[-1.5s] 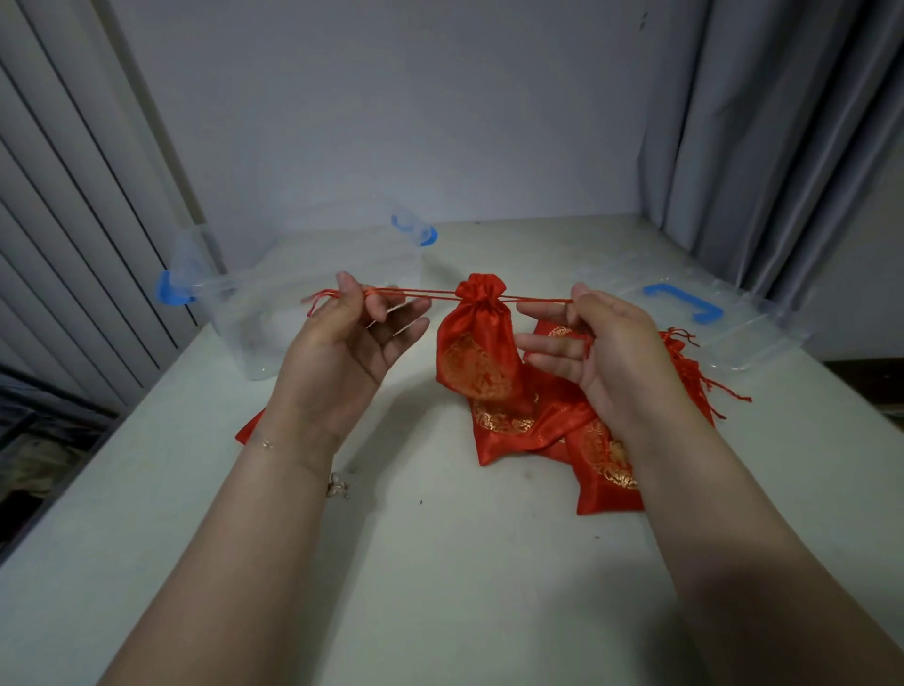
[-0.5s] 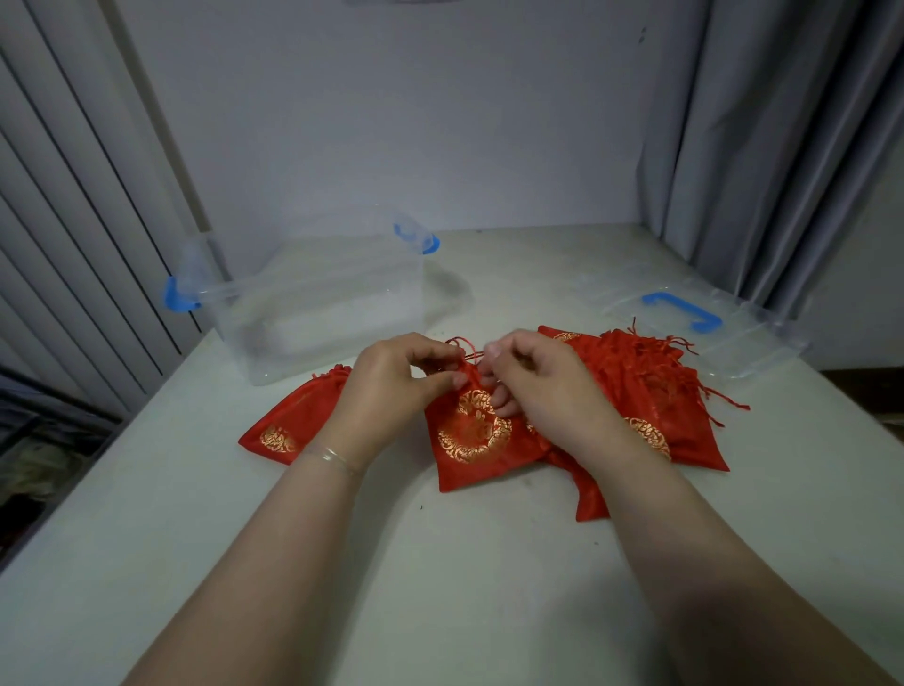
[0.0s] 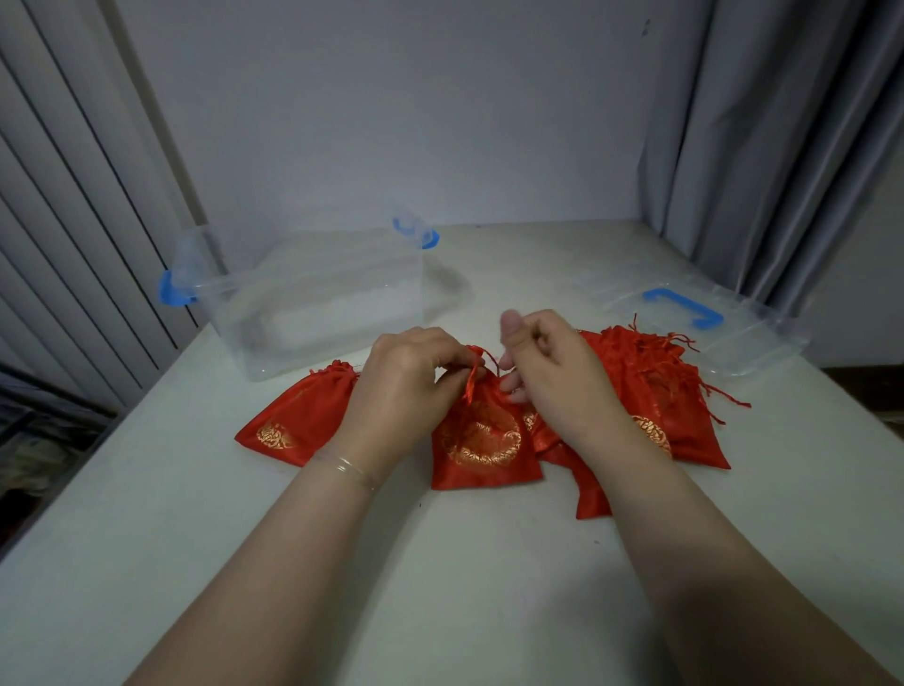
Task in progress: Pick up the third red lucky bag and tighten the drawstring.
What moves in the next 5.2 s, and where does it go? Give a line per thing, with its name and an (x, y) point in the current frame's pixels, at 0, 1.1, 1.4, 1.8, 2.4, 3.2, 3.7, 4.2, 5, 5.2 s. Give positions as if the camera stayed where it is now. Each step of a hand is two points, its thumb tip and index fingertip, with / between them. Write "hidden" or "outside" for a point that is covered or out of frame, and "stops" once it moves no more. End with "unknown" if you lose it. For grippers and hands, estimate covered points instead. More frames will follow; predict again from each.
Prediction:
red drawstring lucky bag: (484, 436) (477, 435) (478, 435) (482, 444) (475, 456) (491, 416) (484, 442) (471, 451) (469, 443) (470, 440)
left hand: (471, 368)/(477, 366) (473, 358)/(474, 347) (474, 364)/(474, 350) (473, 379)/(475, 364) (480, 359)/(495, 354) (484, 353)/(475, 367) (492, 350)/(504, 361) (478, 373)/(475, 360) (469, 353)/(473, 347) (463, 353)/(467, 347)
right hand: (502, 310)/(502, 345) (501, 351)/(502, 367) (494, 374)/(497, 385) (495, 364)/(493, 383) (501, 371)/(486, 363) (528, 346)/(536, 349) (506, 359)/(505, 357) (481, 362)/(477, 361) (491, 344)/(488, 352) (481, 352)/(474, 367)

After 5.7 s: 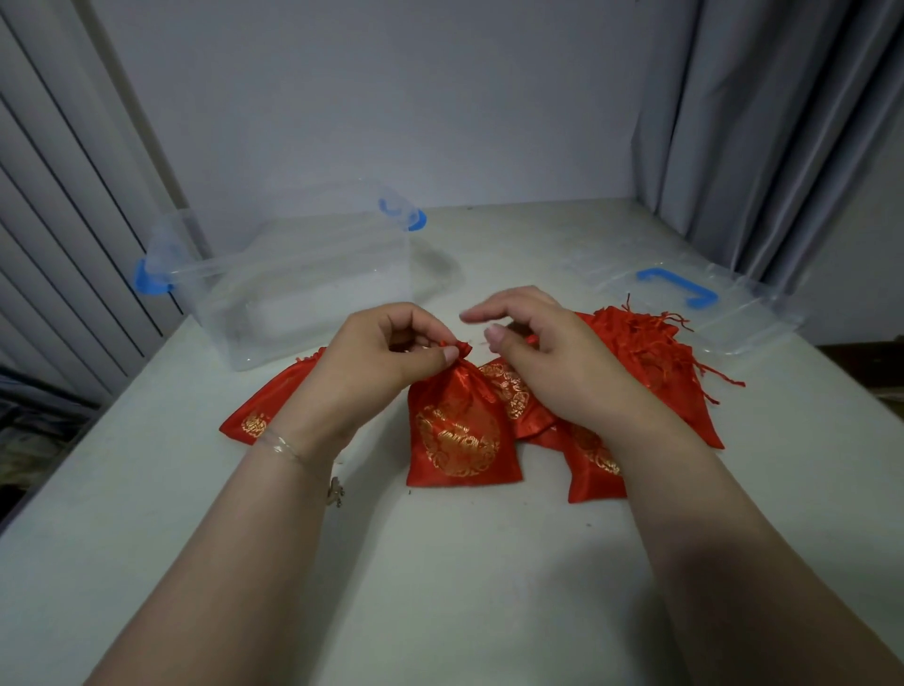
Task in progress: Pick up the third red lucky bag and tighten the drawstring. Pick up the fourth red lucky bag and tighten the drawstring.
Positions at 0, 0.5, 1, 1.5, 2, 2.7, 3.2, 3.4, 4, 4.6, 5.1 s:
red drawstring lucky bag: (459, 427) (463, 437) (463, 416) (478, 416) (461, 402) (349, 388) (310, 359) stops
red drawstring lucky bag: (517, 402) (517, 402) (517, 402) (517, 402) (517, 402) (503, 404) (506, 416) (503, 413) (465, 387) (472, 368) (485, 372)
left hand: (458, 354)/(458, 346) (454, 347)/(464, 334) (466, 339)/(474, 331) (458, 336)/(454, 342) (443, 341)/(450, 350) (340, 337)/(325, 313) (500, 395)/(487, 337) (499, 414)/(485, 347) (475, 345)/(471, 344) (388, 291)/(411, 317) (464, 316)/(479, 358)
right hand: (479, 331)/(457, 321) (467, 346)/(468, 353) (478, 341)/(462, 329) (488, 346)/(485, 348) (491, 339)/(491, 338) (506, 380)/(509, 360) (495, 355)/(482, 340) (506, 358)/(506, 323) (479, 323)/(509, 289) (501, 312)/(516, 326) (520, 297)/(520, 314)

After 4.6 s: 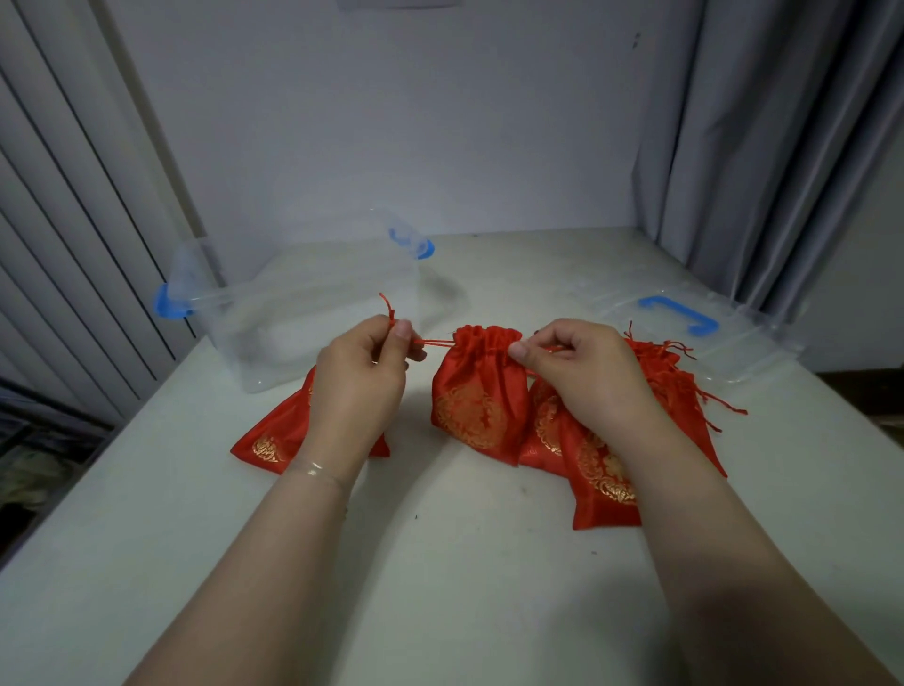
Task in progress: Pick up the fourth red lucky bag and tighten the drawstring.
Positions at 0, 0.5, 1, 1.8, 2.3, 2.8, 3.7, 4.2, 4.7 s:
red drawstring lucky bag: (480, 397) (492, 405) (502, 457) (476, 444) (474, 433) (475, 434) (494, 439) (492, 442) (487, 436)
left hand: (398, 319)/(420, 345) (473, 348)/(486, 387) (485, 366)/(489, 394) (472, 372)/(472, 370) (464, 365)/(462, 358) (452, 381)/(434, 368) (474, 375)/(484, 365) (465, 368)/(480, 365) (457, 360)/(467, 358)
right hand: (507, 340)/(521, 354) (524, 326)/(524, 342) (499, 362)/(508, 377) (487, 341)/(469, 348) (487, 351)/(485, 359) (475, 398)/(481, 408) (493, 364)/(475, 358) (490, 374)/(490, 374) (495, 369)/(497, 373)

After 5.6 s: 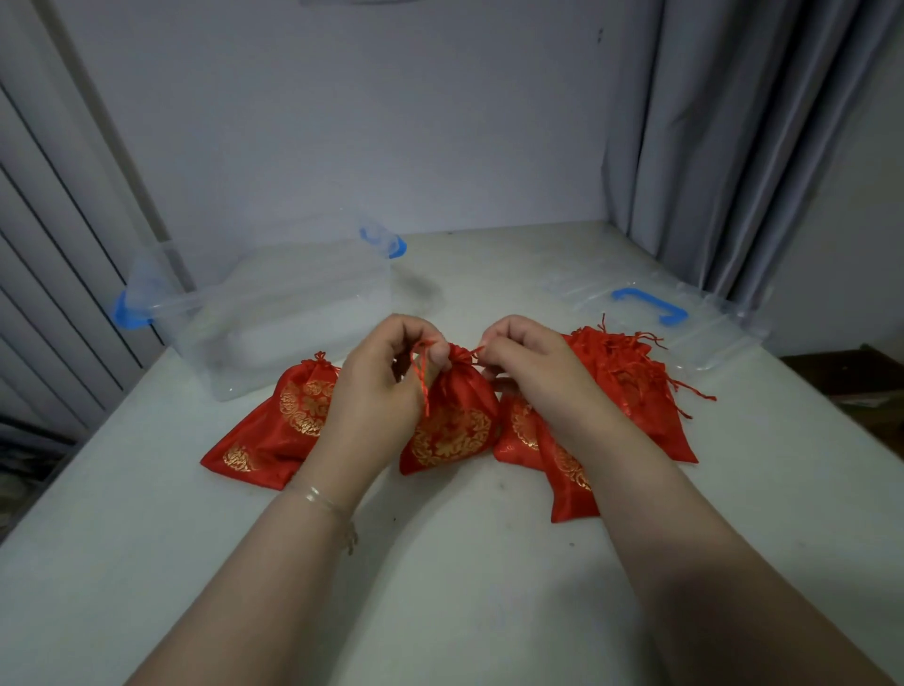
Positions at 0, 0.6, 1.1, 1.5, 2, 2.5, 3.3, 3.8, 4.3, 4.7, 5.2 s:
red drawstring lucky bag: (455, 420) (439, 445) (444, 445) (446, 439) (445, 444) (449, 428) (447, 433) (438, 426) (446, 436) (456, 453) (447, 455)
left hand: (443, 344)/(446, 349) (428, 366)/(438, 389) (436, 389)/(453, 380) (453, 374)/(453, 372) (444, 385)/(460, 380) (450, 360)/(457, 360) (429, 375)/(455, 366) (425, 365)/(430, 349) (441, 370)/(442, 359) (436, 371)/(445, 365) (451, 369)/(456, 363)
right hand: (477, 350)/(477, 356) (436, 378)/(433, 380) (438, 383)/(442, 387) (446, 380)/(439, 374) (435, 400)/(418, 377) (480, 323)/(485, 339) (469, 333)/(474, 348) (444, 371)/(463, 389) (460, 361)/(458, 373) (449, 361)/(448, 367) (461, 364)/(447, 355)

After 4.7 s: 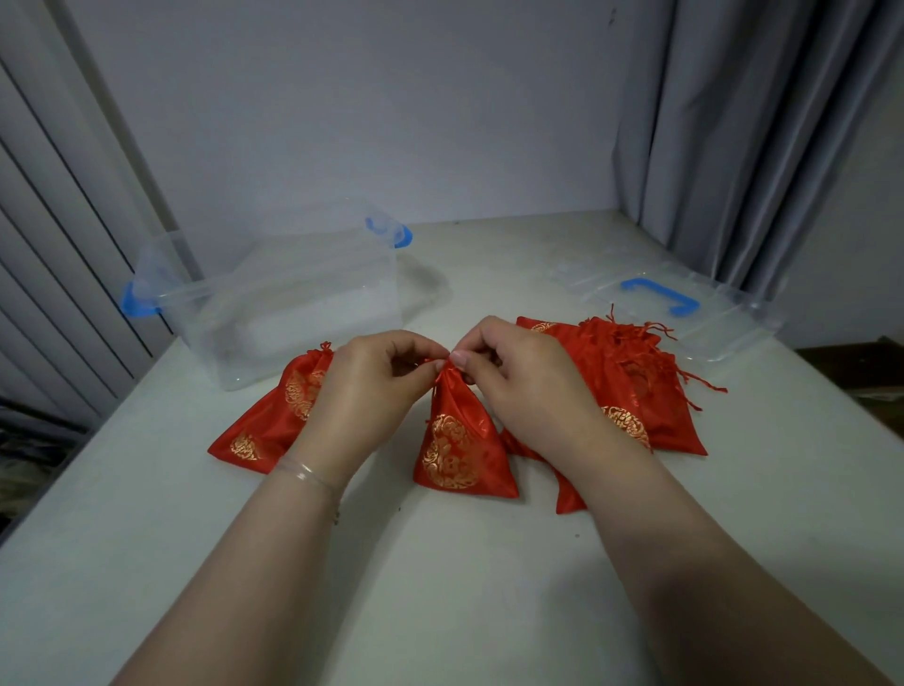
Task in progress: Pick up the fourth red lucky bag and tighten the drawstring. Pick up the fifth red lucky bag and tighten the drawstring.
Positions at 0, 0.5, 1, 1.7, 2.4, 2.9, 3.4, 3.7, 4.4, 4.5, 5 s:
red drawstring lucky bag: (460, 443) (451, 445) (447, 443) (426, 418) (381, 380) (324, 365) stops
red drawstring lucky bag: (619, 433) (619, 433) (619, 433) (619, 433) (619, 433) (605, 454) (522, 430) (485, 417) (455, 413) (452, 402) (459, 391)
left hand: (441, 361)/(451, 355) (457, 359)/(461, 353) (457, 360)/(457, 361) (426, 357)/(439, 352) (359, 320)/(355, 314) (405, 339)/(404, 340) (500, 398)/(500, 391) (478, 381)/(483, 359) (349, 302)/(394, 354) (333, 301)/(376, 357) (364, 288)/(426, 340)
right hand: (454, 351)/(453, 357) (467, 354)/(452, 345) (472, 371)/(462, 366) (475, 375)/(474, 378) (495, 341)/(499, 334) (540, 416)/(531, 384) (480, 363)/(473, 317) (475, 334)/(489, 315) (477, 335)/(503, 365) (476, 349)/(507, 368) (501, 319)/(505, 344)

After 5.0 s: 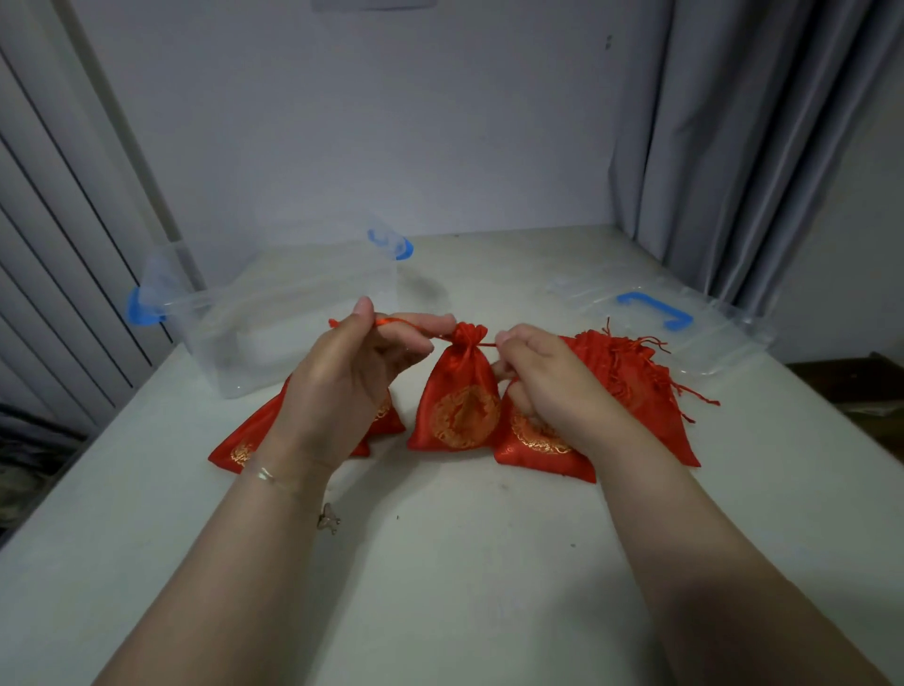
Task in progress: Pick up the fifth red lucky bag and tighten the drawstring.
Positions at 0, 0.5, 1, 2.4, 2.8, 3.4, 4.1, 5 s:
red drawstring lucky bag: (460, 402) (461, 445) (458, 441) (469, 440) (455, 447) (464, 422) (475, 452) (475, 450)
left hand: (369, 301)/(428, 352) (446, 373)/(451, 373) (436, 378)/(445, 376) (445, 387)/(450, 377) (443, 362)/(454, 358) (438, 357)/(443, 366) (470, 359)/(478, 377) (459, 378)/(458, 378)
right hand: (500, 333)/(504, 356) (467, 362)/(473, 394) (473, 319)/(473, 365) (464, 367)/(449, 360) (466, 364)/(447, 355) (492, 358)/(493, 356) (476, 362)/(477, 366) (466, 354)/(440, 342)

